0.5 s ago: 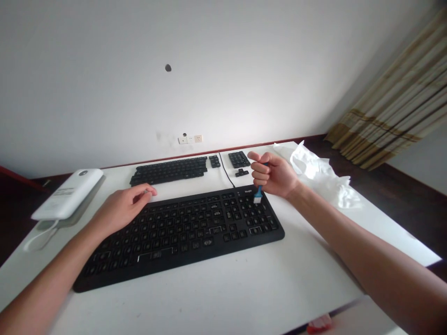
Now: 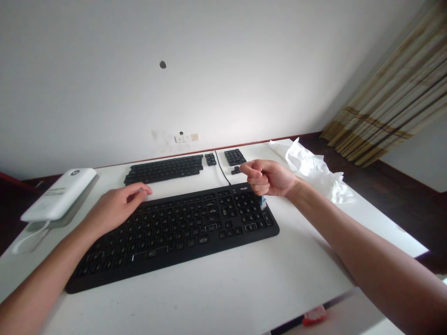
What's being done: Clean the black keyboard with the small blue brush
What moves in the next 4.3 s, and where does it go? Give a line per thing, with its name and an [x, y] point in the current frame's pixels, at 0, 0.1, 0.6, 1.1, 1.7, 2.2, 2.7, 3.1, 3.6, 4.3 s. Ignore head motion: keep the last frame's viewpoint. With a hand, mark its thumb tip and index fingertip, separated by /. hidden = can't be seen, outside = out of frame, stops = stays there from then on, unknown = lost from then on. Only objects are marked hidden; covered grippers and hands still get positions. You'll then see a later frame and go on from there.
small blue brush: [263, 199] [261, 195] [266, 203] [266, 212] [268, 190] [263, 174] [253, 182] [249, 180] [244, 186] [242, 189]
right hand: [251, 176]/[260, 171] [253, 172]/[262, 168] [249, 178]/[259, 174] [250, 191]/[259, 186] [242, 175]/[240, 192] [262, 140]/[256, 167] [249, 150]/[244, 174] [248, 150]/[242, 172] [240, 156]/[244, 180] [236, 163]/[243, 186]

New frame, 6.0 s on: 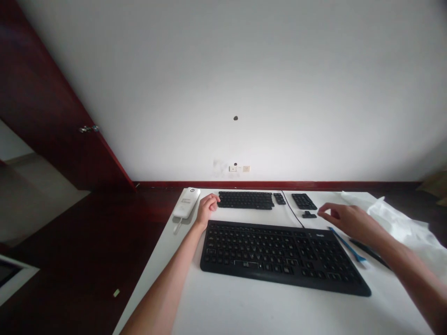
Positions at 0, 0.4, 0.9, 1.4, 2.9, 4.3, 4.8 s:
small black keycap: hidden hidden [220, 206] [222, 215] hidden hidden hidden
left hand: [217, 198]/[219, 202] [211, 194]/[210, 203] [209, 192]/[208, 201] [208, 192]/[208, 201] [213, 194]/[212, 201] [217, 195]/[213, 202] [217, 195]/[215, 202]

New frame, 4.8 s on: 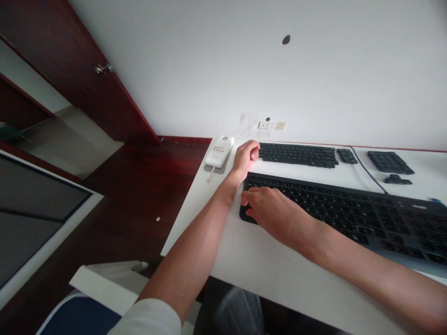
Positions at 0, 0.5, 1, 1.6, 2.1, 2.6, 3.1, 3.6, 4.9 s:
left hand: [260, 142]/[255, 151] [260, 143]/[255, 151] [259, 144]/[255, 151] [261, 143]/[256, 152] [260, 145]/[256, 152] [260, 146]/[255, 152] [266, 148]/[262, 155] [267, 187]/[269, 184] [250, 210]/[250, 210]
right hand: [250, 208]/[247, 208] [250, 208]/[247, 210] [250, 207]/[247, 209] [253, 206]/[247, 209] [249, 209]/[244, 207] [250, 206]/[247, 211] [255, 211]/[246, 202] [211, 314]/[212, 305] [214, 306]/[216, 298]

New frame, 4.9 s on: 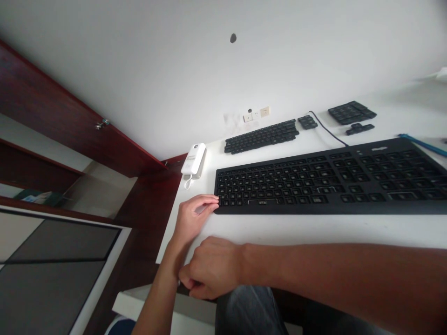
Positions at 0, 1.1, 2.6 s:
left hand: [217, 203]/[219, 204] [214, 211]/[223, 207] [205, 210]/[219, 205]

